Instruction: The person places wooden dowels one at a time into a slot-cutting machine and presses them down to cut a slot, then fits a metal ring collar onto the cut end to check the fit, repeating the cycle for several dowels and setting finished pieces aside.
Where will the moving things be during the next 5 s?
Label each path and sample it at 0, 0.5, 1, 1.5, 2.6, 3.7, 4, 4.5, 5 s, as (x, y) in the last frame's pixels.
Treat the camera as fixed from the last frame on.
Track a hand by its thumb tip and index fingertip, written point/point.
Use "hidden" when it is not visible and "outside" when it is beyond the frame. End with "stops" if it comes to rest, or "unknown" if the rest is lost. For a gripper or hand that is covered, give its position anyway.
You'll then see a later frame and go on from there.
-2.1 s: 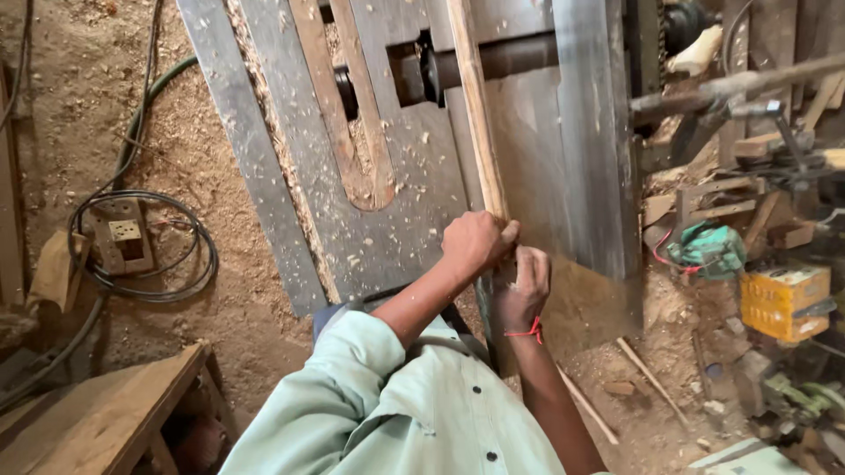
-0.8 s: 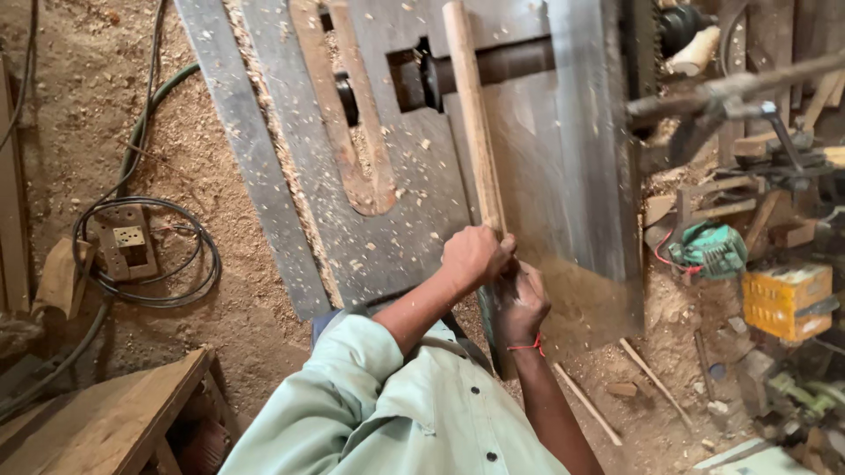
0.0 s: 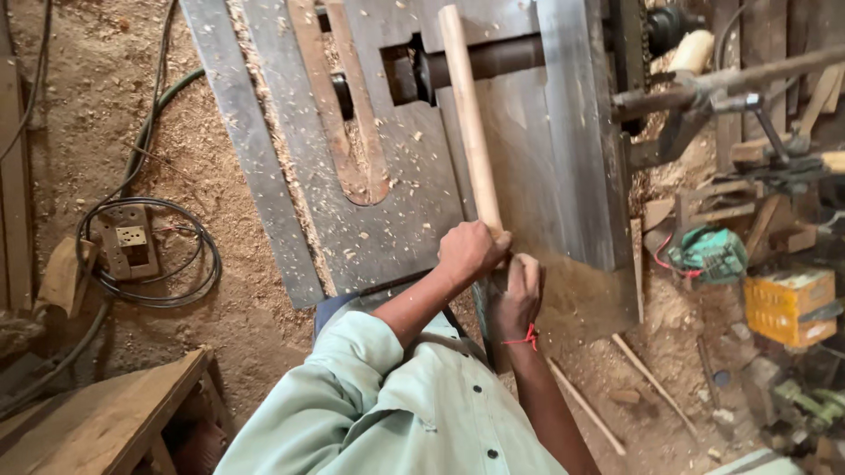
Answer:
long wooden dowel handle: (477, 152) (459, 48) (477, 159) (461, 83) (456, 62) (466, 48) (457, 75) (112, 244) outside
left hand: (510, 233)/(485, 245) (462, 195)/(442, 225) (513, 235)/(496, 247) (466, 204)/(450, 226) (453, 198)/(435, 222) (451, 200)/(434, 224) (461, 149)/(461, 174) (261, 303)/(255, 282) (24, 319)/(19, 322)
right hand: (490, 270)/(507, 255) (465, 149)/(473, 150) (501, 268)/(510, 254) (477, 198)/(483, 195) (465, 165)/(472, 157) (467, 145)/(478, 147) (457, 221)/(465, 210) outside (56, 402)/(48, 399)

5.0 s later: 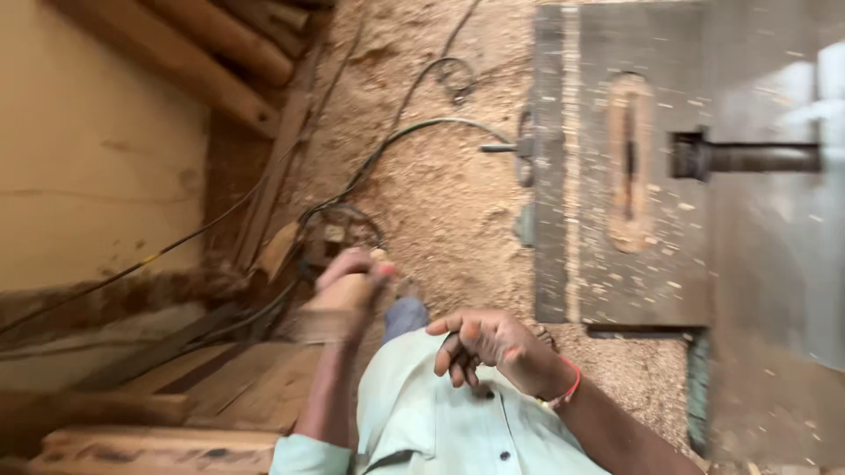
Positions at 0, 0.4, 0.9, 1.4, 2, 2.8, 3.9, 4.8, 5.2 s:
long wooden dowel handle: (346, 297) (417, 154) outside outside (667, 62) (659, 130) (651, 104) (663, 119) (677, 152)
left hand: (385, 272)/(379, 273) (438, 157)/(445, 123) outside outside outside (650, 66)/(646, 88) (639, 63)/(650, 68) (641, 85)/(655, 91) (666, 112)/(671, 111)
right hand: (492, 330)/(429, 331) (457, 201)/(430, 200) (532, 8)/outside outside outside/(577, 12) (648, 15)/(617, 70) (646, 4)/(640, 35) (665, 21)/(662, 56) (681, 62)/(664, 93)

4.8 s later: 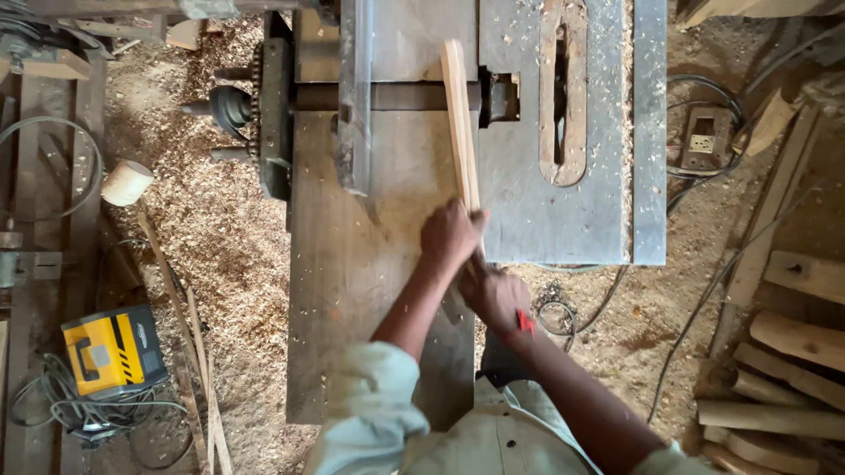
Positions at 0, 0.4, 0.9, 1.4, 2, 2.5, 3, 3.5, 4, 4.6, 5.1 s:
long wooden dowel handle: (466, 172) (464, 127) (461, 168) (458, 68) (465, 194) (453, 69) (464, 173) (455, 98) (462, 131) (462, 193) (459, 70)
left hand: (486, 209)/(459, 213) (474, 170)/(453, 184) (478, 210)/(454, 220) (463, 158)/(444, 164) (479, 240)/(456, 244) (449, 173)/(432, 181) (479, 213)/(461, 219) (450, 196)/(437, 208) (473, 181)/(456, 189) (479, 238)/(455, 244) (457, 172)/(439, 178)
right hand: (461, 275)/(469, 236) (453, 226)/(467, 198) (446, 271)/(461, 244) (441, 170)/(453, 147) (458, 304)/(468, 273) (445, 166)/(464, 112) (462, 288)/(483, 236) (457, 211)/(469, 158) (461, 236)/(476, 193) (449, 301)/(463, 267) (450, 154)/(461, 133)

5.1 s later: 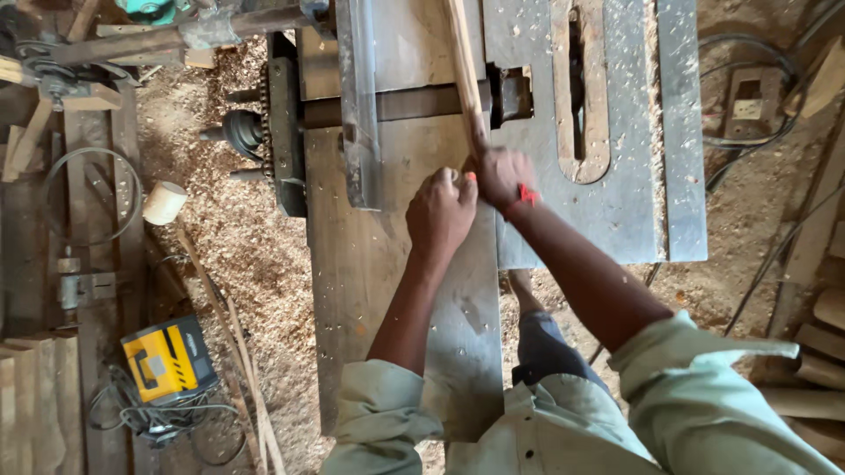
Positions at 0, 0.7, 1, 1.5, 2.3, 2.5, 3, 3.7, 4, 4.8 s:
long wooden dowel handle: (465, 69) (473, 145) (460, 66) (476, 186) (476, 197) (471, 146) (464, 132) (458, 78) (473, 182) (466, 94)
left hand: (471, 176)/(453, 183) (492, 197)/(474, 205) (470, 182)/(449, 183) (497, 232)/(464, 219) (494, 239)/(468, 241) (484, 187)/(471, 185) (478, 209)/(455, 218) (471, 165)/(450, 166) (487, 223)/(467, 226) (474, 172)/(455, 186)
right hand: (463, 157)/(473, 134) (482, 269)/(494, 217) (461, 166)/(473, 169) (479, 307)/(495, 260) (475, 308)/(476, 277) (482, 260)/(492, 211) (474, 251)/(485, 201) (465, 167)/(477, 169) (477, 304)/(494, 259) (477, 199)/(481, 148)

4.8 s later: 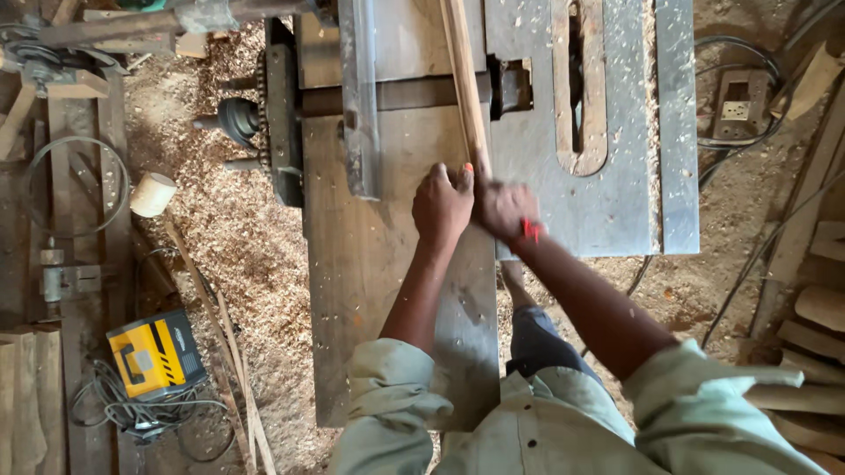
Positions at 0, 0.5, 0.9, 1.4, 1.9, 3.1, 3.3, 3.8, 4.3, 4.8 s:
long wooden dowel handle: (465, 86) (481, 155) (467, 88) (474, 138) (471, 134) (479, 147) (465, 71) (478, 179) (473, 82) (479, 157)
left hand: (472, 165)/(452, 179) (498, 199)/(475, 207) (476, 162)/(453, 176) (496, 186)/(482, 194) (486, 192)/(462, 208) (498, 195)/(479, 200) (482, 151)/(465, 158) (499, 234)/(474, 234) (475, 165)/(456, 174) (497, 215)/(482, 224)
right hand: (474, 192)/(479, 141) (483, 271)/(493, 229) (464, 193)/(477, 185) (486, 241)/(482, 219) (472, 245)/(483, 210) (499, 266)/(511, 221) (466, 171)/(477, 143) (481, 306)/(483, 269) (468, 162)/(482, 104) (493, 278)/(508, 237)

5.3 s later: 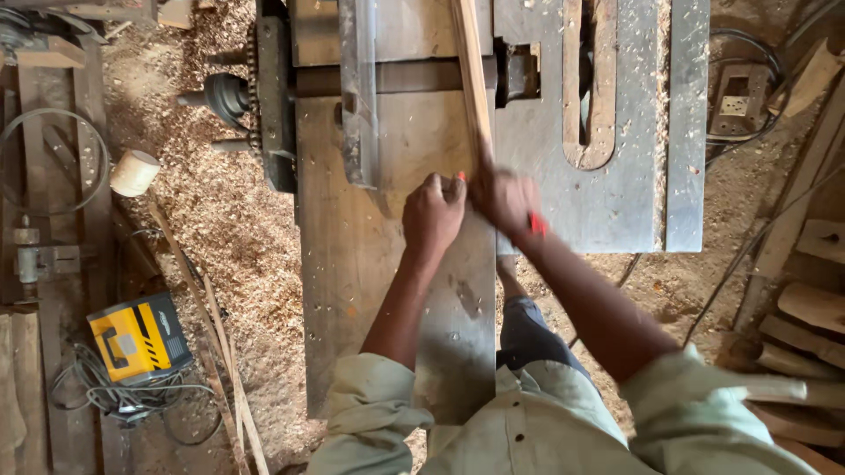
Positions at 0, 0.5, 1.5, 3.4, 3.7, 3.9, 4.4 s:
long wooden dowel handle: (473, 82) (482, 108) (506, 280) hidden (840, 12) outside outside
left hand: (463, 175)/(449, 190) (495, 168)/(478, 182) (565, 325)/(550, 296) unknown
right hand: (467, 171)/(482, 117) (483, 237)/(496, 191) (560, 357)/(572, 351) (816, 156)/(820, 169) (824, 18)/(816, 40) outside outside

